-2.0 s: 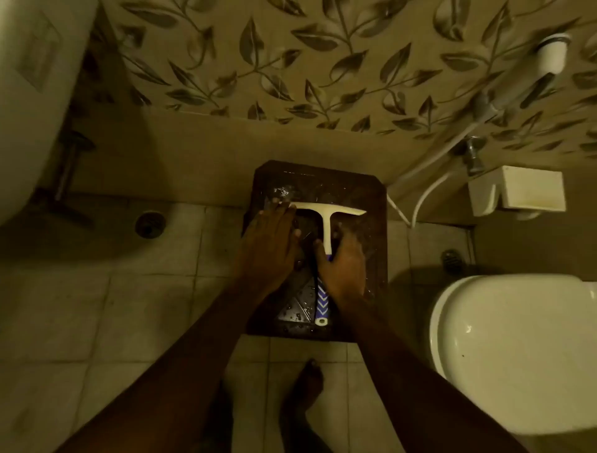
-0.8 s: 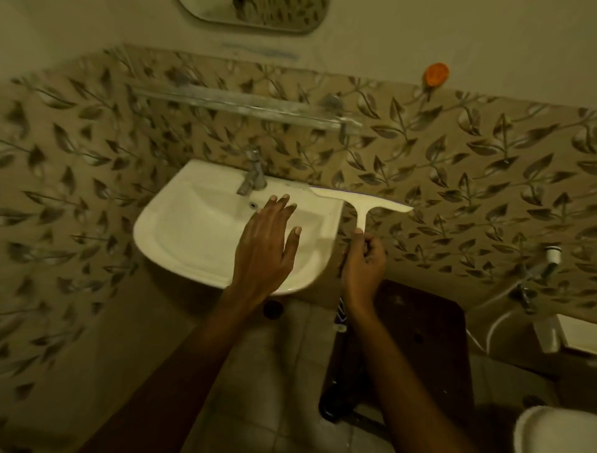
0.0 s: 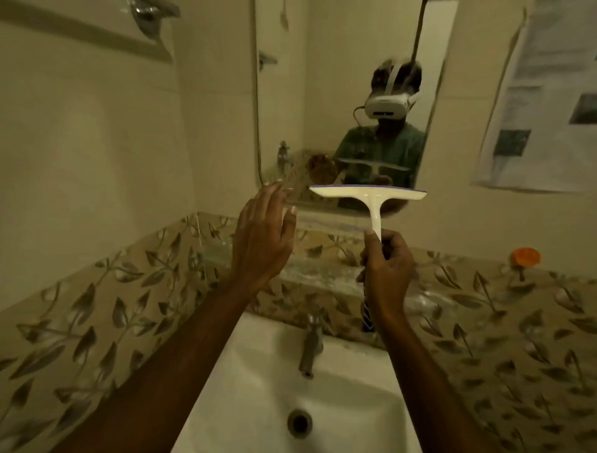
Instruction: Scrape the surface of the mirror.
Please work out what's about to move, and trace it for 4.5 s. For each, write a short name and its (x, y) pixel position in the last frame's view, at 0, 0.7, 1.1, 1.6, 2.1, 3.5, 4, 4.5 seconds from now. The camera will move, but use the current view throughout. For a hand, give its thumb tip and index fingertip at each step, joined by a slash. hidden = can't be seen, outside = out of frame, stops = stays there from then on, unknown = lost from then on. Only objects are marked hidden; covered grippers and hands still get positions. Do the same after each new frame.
white squeegee with blue striped handle: (377, 230) (407, 30) outside (414, 36) (424, 6) (432, 18) (412, 90) (438, 17)
left hand: (290, 209)/(289, 192) (263, 37)/(248, 32) (247, 20)/(258, 45) (247, 23)/(258, 53) (248, 25)/(258, 57) (244, 31)/(257, 58) (246, 37)/(258, 66) (247, 45)/(257, 71)
right hand: (372, 230)/(366, 238) (405, 23)/(401, 37) outside (407, 16)/(401, 53) outside/(409, 30) outside/(422, 36) (406, 70)/(399, 104) outside/(426, 32)

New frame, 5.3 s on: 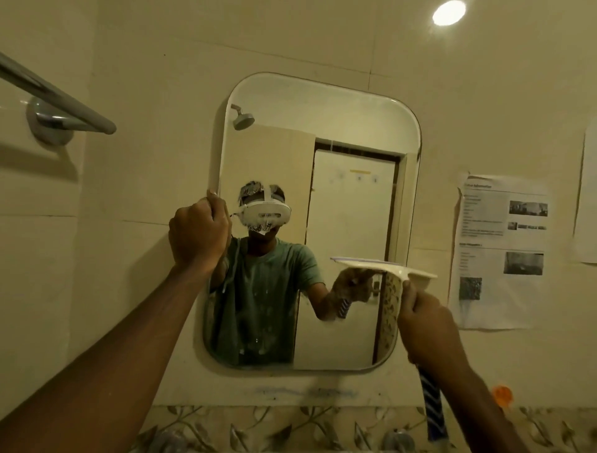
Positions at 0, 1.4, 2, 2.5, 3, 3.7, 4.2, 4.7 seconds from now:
white squeegee with blue striped handle: (409, 295) (399, 324) (397, 349) (397, 380) (386, 422) (387, 199) (362, 182) (385, 120)
right hand: (403, 280)/(394, 314) (394, 306)/(384, 338) (394, 333)/(381, 365) (396, 368)/(385, 403) (389, 411)/(376, 438) (388, 180)/(372, 214) (361, 168)/(348, 207) (379, 99)/(375, 123)

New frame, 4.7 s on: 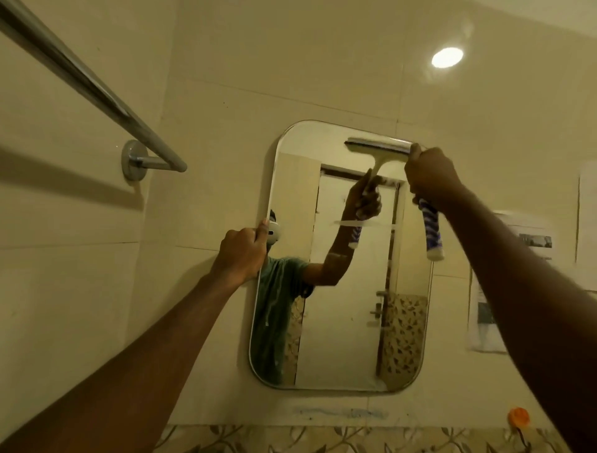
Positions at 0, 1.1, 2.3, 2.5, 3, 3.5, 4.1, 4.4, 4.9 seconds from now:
white squeegee with blue striped handle: (418, 166) (407, 234) (397, 340) (392, 334) (389, 352) (387, 388) (378, 427) (388, 401) (391, 204)
left hand: (266, 216)/(262, 239) (257, 225)/(257, 250) (251, 248)/(253, 270) (251, 249)/(254, 270) (252, 251)/(253, 268) (254, 251)/(253, 263) (253, 251)/(253, 265) (248, 243)/(250, 268) (264, 158)/(271, 185)
right hand: (414, 150)/(408, 168) (401, 216)/(394, 242) (393, 327)/(382, 356) (392, 320)/(382, 351) (389, 341)/(376, 369) (385, 380)/(374, 414) (379, 425)/outside (388, 398)/(375, 431) (392, 181)/(375, 211)

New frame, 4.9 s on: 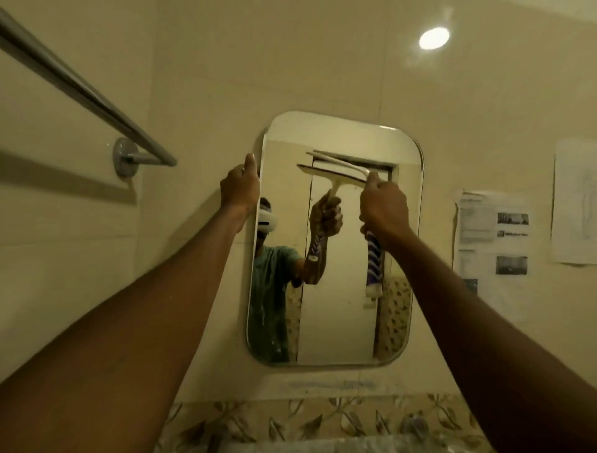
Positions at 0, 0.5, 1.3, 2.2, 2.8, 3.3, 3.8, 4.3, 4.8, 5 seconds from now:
white squeegee with blue striped handle: (372, 191) (347, 176) (336, 223) (349, 163) (342, 192) (335, 293) (322, 355) (329, 352) (327, 347) (326, 382)
left hand: (251, 152)/(259, 177) (244, 152)/(261, 183) (238, 156)/(262, 182) (233, 160)/(260, 182) (241, 175)/(259, 199) (239, 193)/(256, 217) (243, 223)/(247, 239) (240, 227)/(249, 240) (239, 229)/(251, 245) (240, 228)/(248, 246)
right hand: (373, 169)/(358, 198) (340, 162)/(336, 177) (329, 207)/(323, 236) (340, 148)/(340, 157) (337, 174)/(333, 200) (330, 277)/(325, 310) (318, 352)/(310, 385) (327, 350)/(318, 381) (327, 344)/(316, 374) (325, 381)/(315, 417)

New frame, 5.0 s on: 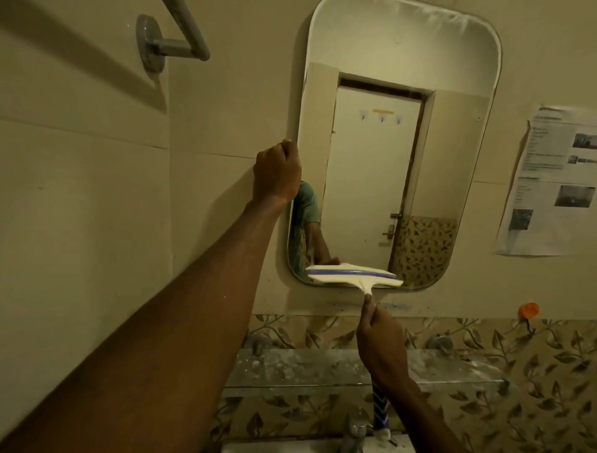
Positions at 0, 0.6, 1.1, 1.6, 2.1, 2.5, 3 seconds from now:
white squeegee with blue striped handle: (368, 299) (369, 299) (382, 287) (408, 84) (386, 111) (399, 52) (412, 59)
left hand: (281, 141)/(291, 161) (285, 140)/(298, 166) (280, 104)/(291, 150) (280, 40)/(312, 87) (267, 47)/(311, 93) stops
right hand: (368, 299)/(358, 328) (369, 299)/(356, 322) (382, 287)/(371, 315) (410, 54)/(389, 84) (381, 89)/(367, 121) (398, 22)/(387, 49) (405, 34)/(395, 64)

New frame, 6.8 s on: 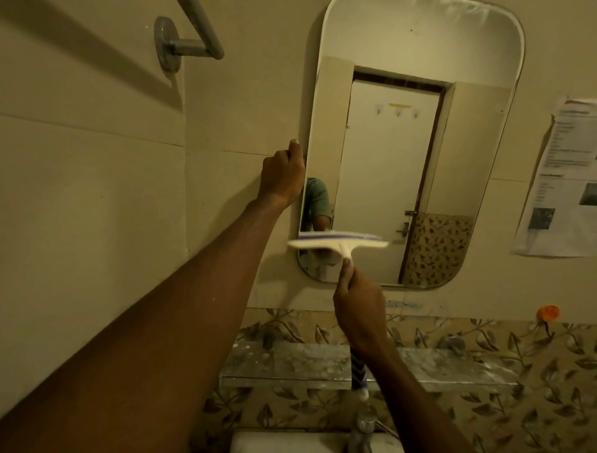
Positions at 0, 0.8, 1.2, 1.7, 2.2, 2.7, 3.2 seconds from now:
white squeegee with blue striped handle: (347, 265) (342, 292) (367, 321) (436, 273) (377, 236) (460, 210) (470, 151)
right hand: (345, 262)/(334, 282) (338, 292)/(333, 308) (367, 322)/(357, 337) (440, 286)/(433, 290) (378, 223)/(372, 216) (460, 196)/(467, 211) (472, 137)/(479, 156)

